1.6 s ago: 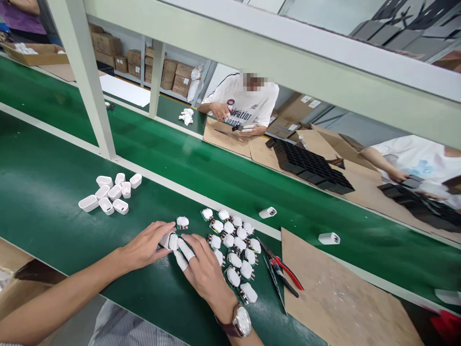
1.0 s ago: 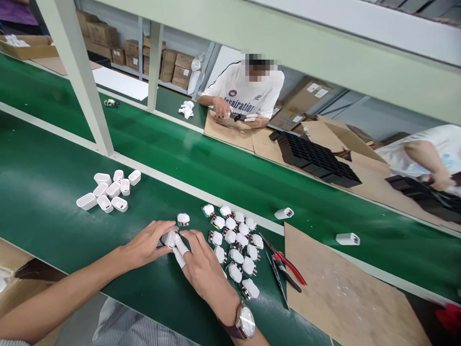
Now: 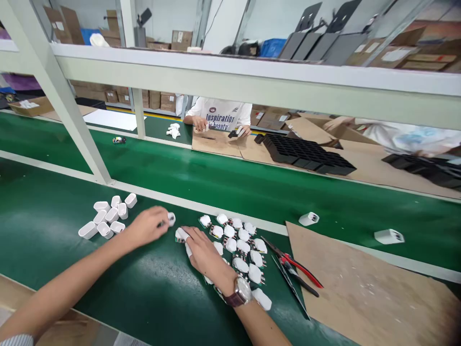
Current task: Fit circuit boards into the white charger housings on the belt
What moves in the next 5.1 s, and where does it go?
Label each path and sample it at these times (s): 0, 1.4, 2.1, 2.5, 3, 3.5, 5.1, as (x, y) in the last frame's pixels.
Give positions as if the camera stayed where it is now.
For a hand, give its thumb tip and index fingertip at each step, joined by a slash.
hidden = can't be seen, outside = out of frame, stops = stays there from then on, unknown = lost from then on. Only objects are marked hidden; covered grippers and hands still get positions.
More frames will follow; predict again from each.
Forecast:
white charger housing: (170, 219) (318, 222) stops
white charger housing: (117, 227) (166, 245) (165, 249) (173, 250) (182, 252) (193, 255) (218, 198)
circuit board with white cap: (179, 235) (186, 242) (179, 250) (179, 250) hidden hidden hidden
left hand: (165, 221)/(166, 225) (170, 263)/(172, 226) (173, 258)/(175, 228) (171, 255)/(176, 232) unknown
right hand: (194, 249)/(180, 238) (190, 247)/(186, 234) (188, 258)/(181, 246) (182, 258)/(176, 249) (168, 267)/(173, 254) (173, 255)/(179, 245) (228, 245)/(220, 240)

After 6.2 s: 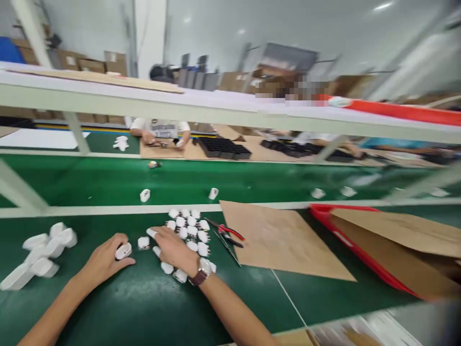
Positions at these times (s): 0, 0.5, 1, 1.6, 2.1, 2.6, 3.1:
white charger housing: (123, 251) (109, 253) (105, 257) (103, 261) (108, 259) (110, 259) (111, 253)
circuit board with white cap: (143, 243) (142, 249) (131, 255) (130, 259) (128, 258) hidden hidden
left hand: (129, 260)/(126, 247) (125, 270)/(129, 246) (132, 267)/(129, 248) (133, 266)/(131, 250) (133, 265)/(134, 252) (133, 266)/(134, 251) (128, 263)/(131, 259)

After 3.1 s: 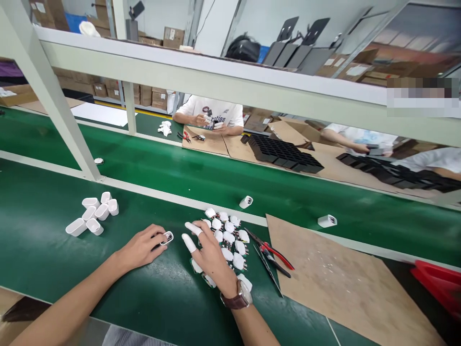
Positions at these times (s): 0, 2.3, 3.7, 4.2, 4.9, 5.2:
white charger housing: (166, 237) (215, 196) stops
white charger housing: (90, 203) hidden (149, 237) (154, 239) stops
circuit board with white cap: hidden (176, 235) (171, 234) (165, 241) (161, 242) (159, 244)
right hand: (187, 237)/(185, 224) (181, 242)/(180, 238) (177, 240)/(173, 231) (172, 250)/(167, 236) (171, 251)/(162, 242) (168, 253)/(159, 241)

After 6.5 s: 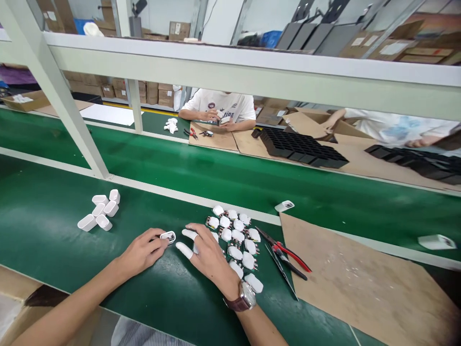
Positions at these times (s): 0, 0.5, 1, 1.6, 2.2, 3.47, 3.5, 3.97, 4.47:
white charger housing: (168, 236) (185, 207) (286, 203) stops
white charger housing: (104, 222) (104, 222) (104, 222) (132, 230) (171, 234) (172, 240) (173, 240) (177, 232) (184, 232)
circuit board with white cap: hidden (201, 247) (191, 236) (186, 244) (184, 238) hidden hidden hidden hidden
left hand: (163, 246)/(169, 246) (169, 205)/(166, 206) (152, 173)/(149, 168) (131, 236)/(132, 237) (175, 249)/(177, 222) (175, 246)/(180, 236) (175, 246)/(180, 236) (170, 243)/(177, 245) (176, 241)/(177, 240)
right hand: (183, 242)/(183, 231) (210, 254)/(203, 242) (200, 245)/(190, 237) (193, 249)/(185, 245) (190, 247)/(186, 231) (181, 251)/(174, 240) (179, 251)/(173, 239) (195, 239)/(191, 228) (211, 247)/(211, 240)

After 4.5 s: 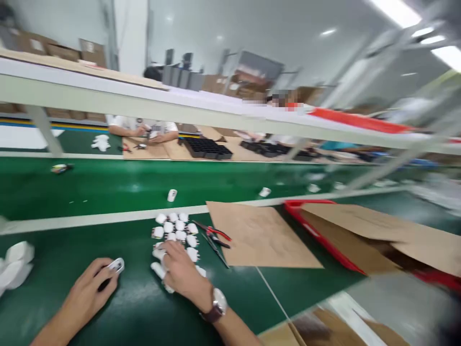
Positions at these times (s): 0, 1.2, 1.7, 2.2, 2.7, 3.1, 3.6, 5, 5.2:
white charger housing: (115, 266) (63, 211) (176, 204) stops
white charger housing: (20, 253) (20, 253) (10, 260) (90, 266) (96, 278) (96, 278) (91, 286) (55, 210) (85, 212)
circuit board with white cap: hidden hidden hidden (126, 263) (124, 273) (112, 275) (109, 278) hidden hidden
left hand: (115, 278)/(116, 276) (93, 200)/(91, 198) (15, 254)/(7, 249) (89, 266)/(94, 254) (104, 296)/(103, 258) (106, 286)/(107, 256) (105, 290)/(110, 258) (86, 209)/(87, 210) (73, 211)/(71, 208)
right hand: (154, 264)/(153, 257) (161, 251)/(148, 245) (172, 222)/(165, 221) (129, 263)/(129, 259) (136, 272)/(120, 272) (122, 279)/(110, 266) (122, 282)/(110, 281) (168, 255)/(157, 254) (155, 253)/(146, 250)

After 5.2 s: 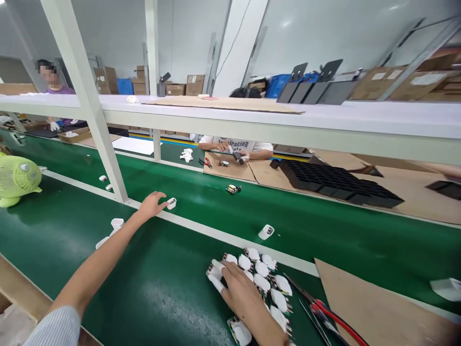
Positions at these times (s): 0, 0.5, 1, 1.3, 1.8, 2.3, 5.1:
white charger housing: hidden (133, 229) (181, 264) (182, 265) (183, 269) (184, 272) (236, 222)
circuit board with white cap: (215, 272) (206, 274) (203, 278) (202, 275) (193, 275) (189, 274) hidden
left hand: (166, 203)/(165, 200) (134, 233)/(132, 235) (189, 282)/(191, 255) (181, 279)/(189, 258) (184, 279)/(191, 251) (184, 283)/(191, 255) unknown
right hand: (226, 281)/(216, 270) (212, 288)/(206, 270) (214, 292)/(205, 270) (208, 290)/(205, 285) (204, 287)/(195, 269) (199, 289)/(190, 278) (206, 278)/(202, 266)

